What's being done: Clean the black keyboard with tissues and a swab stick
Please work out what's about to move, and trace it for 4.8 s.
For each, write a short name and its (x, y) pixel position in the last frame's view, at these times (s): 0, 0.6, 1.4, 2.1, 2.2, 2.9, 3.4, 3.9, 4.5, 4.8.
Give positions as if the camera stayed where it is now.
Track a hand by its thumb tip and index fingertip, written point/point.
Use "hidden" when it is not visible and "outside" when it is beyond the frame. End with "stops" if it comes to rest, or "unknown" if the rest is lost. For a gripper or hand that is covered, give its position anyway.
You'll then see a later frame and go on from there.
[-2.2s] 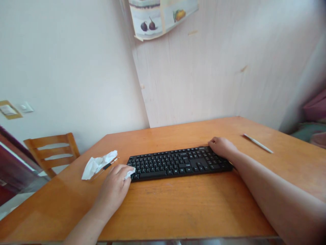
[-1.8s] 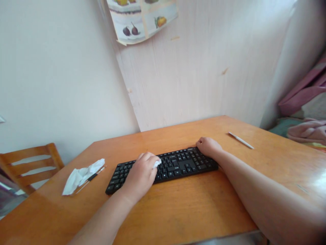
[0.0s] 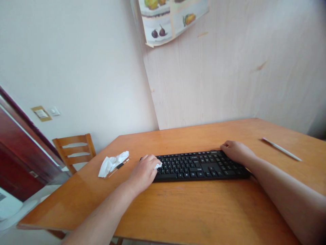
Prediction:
small crumpled white tissue: (158, 165) (146, 164) (215, 150) (196, 155) (191, 156) (162, 158) (148, 159) (141, 160) (142, 157) (140, 163)
left hand: (156, 168)/(162, 167) (143, 167)/(149, 165) (210, 152)/(216, 152) (192, 158)/(198, 158) (187, 158)/(193, 159) (158, 161)/(164, 161) (145, 162)/(150, 162) (139, 162)/(143, 162) (141, 160)/(145, 158) (138, 166)/(144, 163)

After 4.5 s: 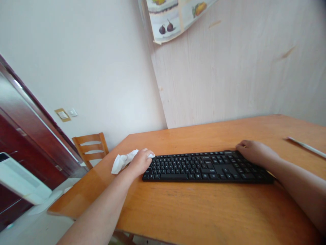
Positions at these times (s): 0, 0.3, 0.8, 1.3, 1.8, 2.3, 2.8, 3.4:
small crumpled white tissue: (151, 156) (149, 161) (145, 172) (147, 179) (164, 176) (181, 170) (198, 163) (187, 158)
left hand: (150, 158)/(155, 157) (147, 164)/(153, 162) (142, 176)/(150, 173) (143, 181)/(151, 179) (161, 177)/(168, 178) (180, 170)/(186, 172) (197, 164)/(203, 166) (187, 158)/(190, 159)
right hand: (238, 146)/(240, 151) (238, 146)/(240, 151) (238, 146)/(239, 151) (238, 146)/(240, 151) (238, 146)/(238, 150) (238, 145)/(237, 149) (238, 145)/(237, 149) (241, 139)/(239, 143)

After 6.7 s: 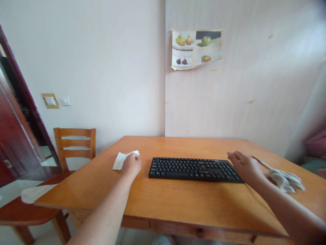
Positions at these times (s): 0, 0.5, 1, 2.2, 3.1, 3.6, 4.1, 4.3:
large white tissue sheet: (122, 159) (123, 158) (123, 158) (162, 158) (167, 170) (204, 169) (224, 168) (222, 167)
left hand: (139, 158)/(140, 160) (134, 161)/(135, 163) (138, 160)/(137, 163) (162, 158)/(159, 162) (151, 153)/(152, 150) (156, 155)/(156, 151) (147, 152)/(152, 152) (153, 154)/(152, 154)

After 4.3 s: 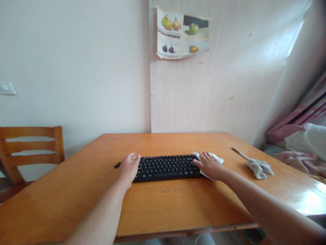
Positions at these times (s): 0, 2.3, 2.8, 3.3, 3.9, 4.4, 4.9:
large white tissue sheet: (209, 162) (166, 164) (201, 160) (214, 171) (183, 172) (149, 173) (153, 165)
left hand: (138, 154)/(137, 153) (132, 149)/(136, 151) (136, 152)/(140, 154) (132, 151)/(140, 154) (126, 150)/(138, 153) (119, 151)/(132, 152) unknown
right hand: (197, 165)/(194, 158) (151, 167)/(157, 155) (189, 161)/(187, 155) (202, 166)/(203, 157) (166, 179)/(170, 162) (131, 183)/(134, 166) (137, 169)/(142, 157)

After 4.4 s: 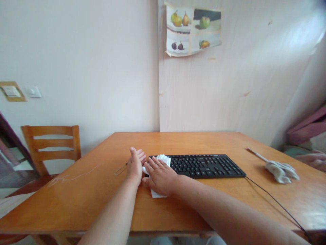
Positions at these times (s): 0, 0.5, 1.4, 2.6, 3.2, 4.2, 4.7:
large white tissue sheet: (159, 171) (164, 163) (217, 160) (186, 169) (170, 155) (174, 160) (176, 158)
right hand: (143, 180)/(145, 164) (148, 167)/(152, 155) (206, 161)/(202, 155) (172, 175)/(174, 160) (172, 148)/(170, 149) (178, 151)/(175, 145) (181, 146)/(172, 149)

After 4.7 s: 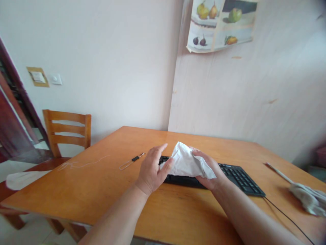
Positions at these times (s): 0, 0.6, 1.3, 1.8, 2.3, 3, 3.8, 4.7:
large white tissue sheet: (186, 163) (186, 171) (186, 156) (189, 161) (179, 166) (163, 167) (157, 158) (162, 154)
left hand: (171, 161)/(168, 145) (179, 167)/(177, 168) (189, 156)/(188, 161) (174, 141)/(175, 151) (148, 140)/(157, 146) (147, 140)/(160, 144) (144, 141)/(158, 144) (143, 141)/(156, 145)
right hand: (193, 150)/(183, 152) (185, 158)/(184, 153) (189, 160)/(186, 154) (192, 159)/(187, 152) (180, 176)/(177, 164) (167, 172)/(158, 169) (160, 158)/(157, 160) (164, 155)/(160, 158)

